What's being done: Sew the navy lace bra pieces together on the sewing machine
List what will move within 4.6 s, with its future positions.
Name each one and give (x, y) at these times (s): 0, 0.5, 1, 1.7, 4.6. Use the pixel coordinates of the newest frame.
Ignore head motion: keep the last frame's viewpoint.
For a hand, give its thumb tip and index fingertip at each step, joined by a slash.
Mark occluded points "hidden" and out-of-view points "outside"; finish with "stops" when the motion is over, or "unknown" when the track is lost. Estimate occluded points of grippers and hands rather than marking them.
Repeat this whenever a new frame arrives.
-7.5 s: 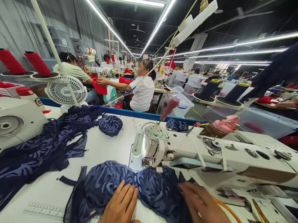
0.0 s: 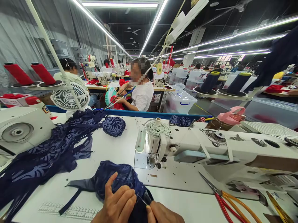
awl with reddish handle: hidden hidden (160, 202) hidden (166, 198)
left hand: (132, 197)/(135, 201) (137, 201)/(138, 205) (134, 200)/(138, 201) (132, 197)/(137, 199) (127, 193)/(132, 201)

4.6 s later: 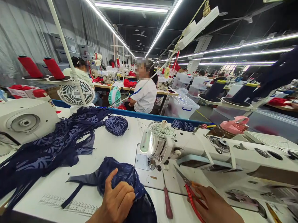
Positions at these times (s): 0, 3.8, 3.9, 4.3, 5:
navy lace bra: (128, 183) (126, 180) (126, 179) (127, 185) (138, 200)
left hand: (129, 191)/(133, 200) (133, 192)/(138, 197) (133, 192)/(138, 196) (135, 181)/(137, 186) (143, 203)/(139, 200)

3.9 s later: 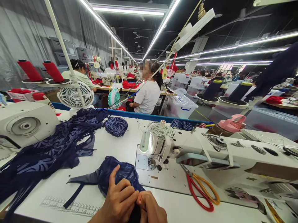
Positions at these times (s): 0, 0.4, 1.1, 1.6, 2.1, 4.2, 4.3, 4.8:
navy lace bra: (127, 180) (128, 186) (139, 200) (141, 204) (143, 205) (125, 185) (125, 186) (124, 193)
awl with reddish handle: hidden hidden hidden (164, 196) (165, 196) hidden hidden (156, 204)
left hand: (133, 191)/(138, 196) (136, 181)/(137, 186) (143, 202)/(140, 200) (145, 205)/(147, 200) (148, 202)/(146, 198) (126, 200)/(129, 206) (127, 201)/(129, 205) (134, 192)/(130, 201)

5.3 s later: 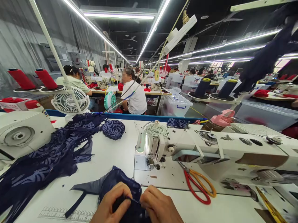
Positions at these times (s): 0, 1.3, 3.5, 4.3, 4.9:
navy lace bra: (125, 192) (116, 166) (124, 159) stops
left hand: (130, 199)/(129, 204) (138, 187)/(140, 180) unknown

